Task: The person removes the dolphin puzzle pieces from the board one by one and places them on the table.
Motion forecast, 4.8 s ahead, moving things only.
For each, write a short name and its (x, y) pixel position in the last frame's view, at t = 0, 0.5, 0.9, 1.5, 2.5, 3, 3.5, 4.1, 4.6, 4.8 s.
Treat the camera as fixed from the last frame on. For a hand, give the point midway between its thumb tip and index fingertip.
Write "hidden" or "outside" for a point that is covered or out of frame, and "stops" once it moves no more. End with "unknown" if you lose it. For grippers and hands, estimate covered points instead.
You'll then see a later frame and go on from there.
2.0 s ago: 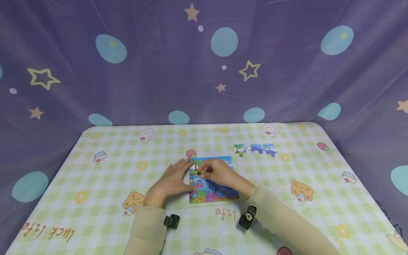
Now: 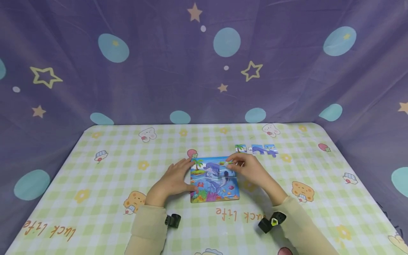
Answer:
puzzle piece with island shore and blue water: (226, 166) (236, 161) (241, 160) (242, 162) (243, 164) hidden hidden (244, 164) stops
right hand: (222, 165) (232, 158) (237, 157) (240, 157) (240, 158) (230, 160) (218, 166) (209, 172) (205, 173) (204, 174)

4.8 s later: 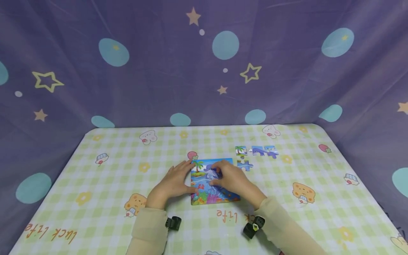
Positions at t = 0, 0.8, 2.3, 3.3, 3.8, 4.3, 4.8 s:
puzzle piece with purple and white dolphin body: (213, 178) (213, 176) (212, 175) (212, 174) (212, 174) (213, 172) (220, 169)
right hand: (205, 175) (204, 176) (205, 176) (205, 175) (204, 175) (206, 173) (211, 170)

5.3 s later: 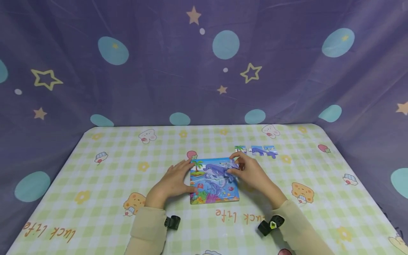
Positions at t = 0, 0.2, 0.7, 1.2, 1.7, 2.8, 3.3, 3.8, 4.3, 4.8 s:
puzzle piece with purple and white dolphin body: (232, 165) (238, 163) (247, 158) (255, 155) (261, 154) (260, 159) (259, 161) (259, 163) stops
right hand: (224, 165) (229, 163) (238, 158) (247, 154) (255, 153) (256, 158) (255, 158) (255, 157) (249, 156) (239, 159)

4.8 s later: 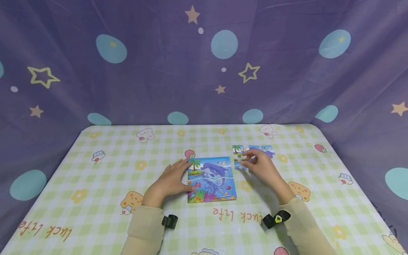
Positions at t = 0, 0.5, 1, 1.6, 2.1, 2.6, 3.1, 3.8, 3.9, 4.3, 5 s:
right hand: (237, 159) (227, 163) (221, 169) (216, 175) stops

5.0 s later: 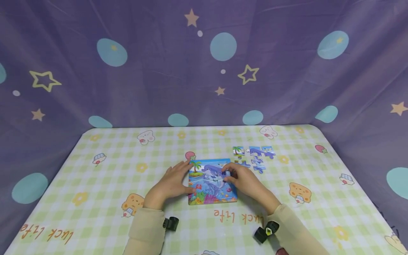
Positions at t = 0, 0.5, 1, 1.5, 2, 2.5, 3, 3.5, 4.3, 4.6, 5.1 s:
light blue puzzle piece with waves: (222, 176) (223, 177) (224, 177) (226, 176) (230, 175) (238, 171) (248, 168) (259, 162) (274, 159) (276, 160) (276, 162)
right hand: (217, 176) (218, 176) (218, 176) (222, 174) (227, 172) (233, 169) (244, 166) (254, 161) (270, 157) stops

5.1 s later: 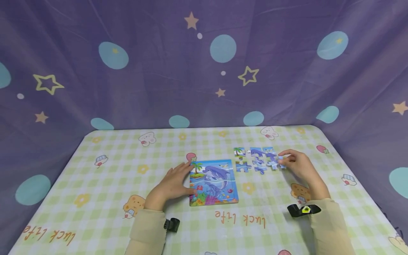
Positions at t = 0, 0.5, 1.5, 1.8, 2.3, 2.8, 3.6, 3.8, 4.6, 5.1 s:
right hand: (273, 158) (272, 160) (274, 157) (271, 154) (264, 154) (257, 156) (240, 162) (236, 164) (220, 171) (202, 177)

